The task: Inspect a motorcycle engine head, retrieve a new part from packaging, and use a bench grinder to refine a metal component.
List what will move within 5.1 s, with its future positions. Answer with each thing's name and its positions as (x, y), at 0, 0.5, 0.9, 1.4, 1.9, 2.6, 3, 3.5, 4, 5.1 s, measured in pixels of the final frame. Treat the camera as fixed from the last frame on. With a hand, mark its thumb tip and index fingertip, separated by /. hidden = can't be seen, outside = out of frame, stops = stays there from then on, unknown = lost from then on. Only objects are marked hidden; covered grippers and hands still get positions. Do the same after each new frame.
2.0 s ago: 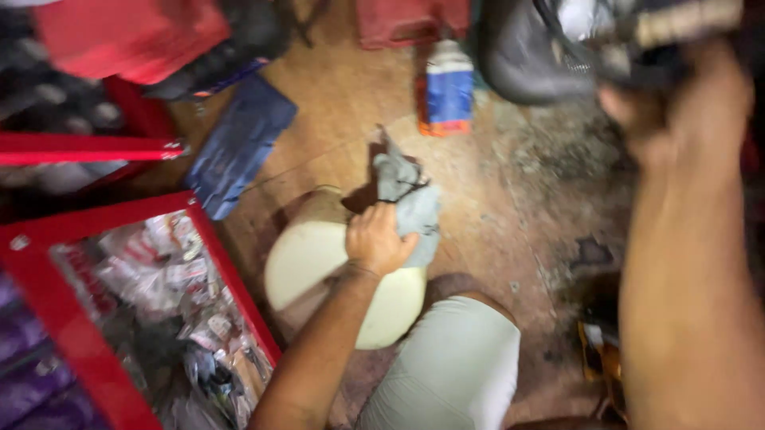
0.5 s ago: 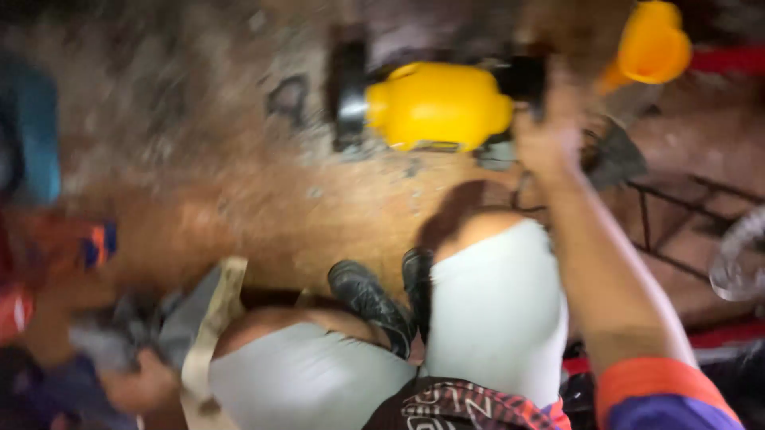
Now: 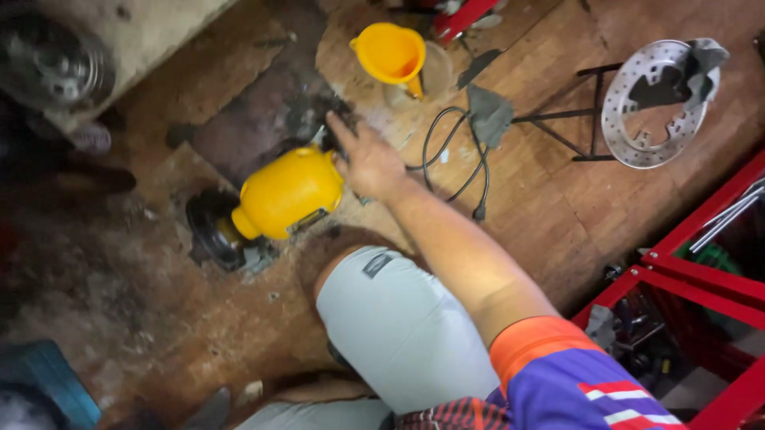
yellow bench grinder: (290, 193) (303, 186) (291, 200) (286, 210) (286, 211) (272, 200) stops
grey cloth rag: (138, 428) (80, 358) stops
right hand: (334, 158)/(330, 113) (338, 155)/(331, 113) (336, 163)/(328, 124) (335, 168)/(329, 128) (337, 162)/(326, 123) (336, 147)/(334, 109) (337, 135)/(329, 98) (339, 137)/(332, 99) (335, 141)/(328, 102) (330, 147)/(323, 111)

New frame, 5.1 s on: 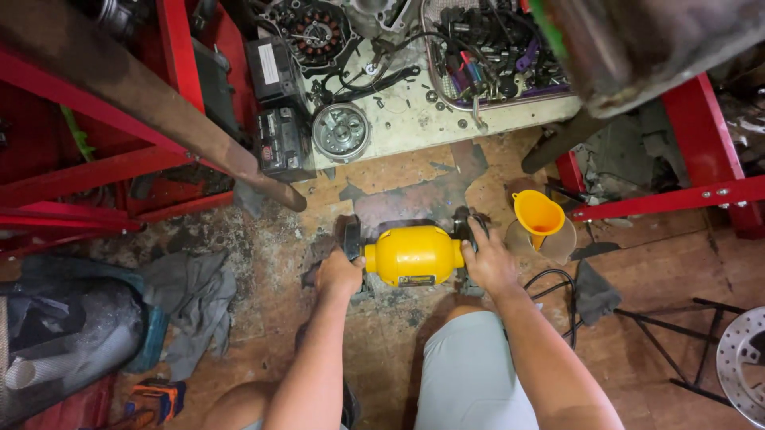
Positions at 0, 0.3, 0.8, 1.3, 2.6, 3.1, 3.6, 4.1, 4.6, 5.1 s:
tiny metal piece: hidden hidden hidden hidden (439, 193) (473, 202) (440, 181) (412, 155) (379, 118) hidden
right hand: (465, 243)/(470, 218) (464, 241)/(472, 215) (444, 212)/(466, 177) (407, 87)/(411, 82) (437, 207)/(444, 184) (473, 208)/(473, 197) (442, 189)/(446, 182) (416, 152)/(420, 150) (371, 128)/(382, 119) (382, 145)/(386, 136)

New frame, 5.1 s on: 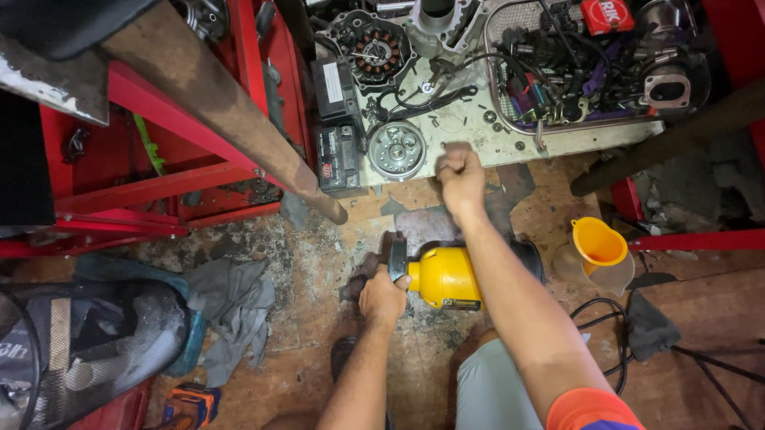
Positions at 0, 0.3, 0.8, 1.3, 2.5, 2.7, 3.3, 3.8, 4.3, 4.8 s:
yellow bench grinder: (454, 277) (458, 277) (457, 279) (458, 277) (468, 283) (466, 283) (472, 284) (478, 306) (435, 296) (450, 281)
round metal flywheel rotor: (397, 149) (397, 149) (395, 150) (428, 207) (393, 154) stops
translucent measuring jug: (596, 268) (596, 268) (596, 268) (596, 268) (596, 268) (596, 268) (596, 268) (596, 268) (596, 268) (614, 304)
orange plastic funnel: (599, 242) (599, 242) (599, 242) (599, 242) (599, 242) (599, 242) (599, 242) (599, 242) (599, 242) (648, 298)
left hand: (406, 276)/(390, 278) (405, 278)/(391, 279) (405, 277)/(390, 278) (408, 277)/(392, 277) (408, 284)/(391, 282) (408, 284)/(391, 282) (424, 301)/(398, 300) (428, 339)/(400, 335) (396, 327)/(371, 328) (408, 307)/(377, 306)
right hand: (438, 170)/(443, 161) (403, 177)/(409, 187) (402, 166)/(404, 178) (433, 223)/(437, 226) (511, 288)/(546, 255) (514, 286)/(545, 256) (516, 272)/(542, 243) (529, 312)/(556, 297) (576, 308)/(577, 301) (614, 331)/(628, 334)

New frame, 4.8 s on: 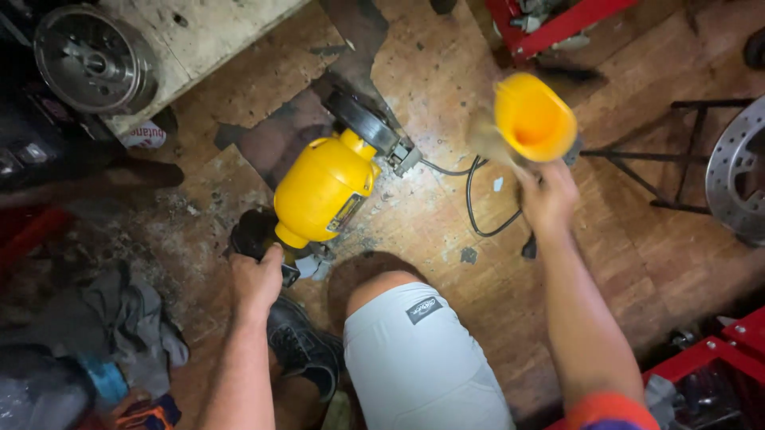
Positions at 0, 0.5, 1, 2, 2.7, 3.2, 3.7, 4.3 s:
yellow bench grinder: (324, 191) (322, 190) (324, 190) (319, 195) (321, 185) (295, 183) (305, 184) (306, 181)
translucent measuring jug: (508, 137) (579, 240) (545, 213) (527, 210) (499, 165) (493, 135) (573, 100) (553, 87)
orange plastic funnel: (534, 118) (627, 228) (591, 209) (567, 203) (546, 141) (530, 82) (660, 51) (621, 47)
left hand: (281, 247)/(253, 258) (282, 246)/(259, 261) (277, 248)/(258, 260) (267, 251)/(248, 260) (264, 232)/(238, 239) (270, 228)/(235, 230) (265, 229)/(227, 228) (364, 167)/(329, 136)
right hand: (514, 168)/(528, 165) (573, 267)/(588, 267) (544, 251)/(558, 247) (531, 249)/(542, 242) (514, 202)/(523, 194) (504, 159)/(513, 152) (581, 116)/(595, 122) (501, 102)/(512, 95)

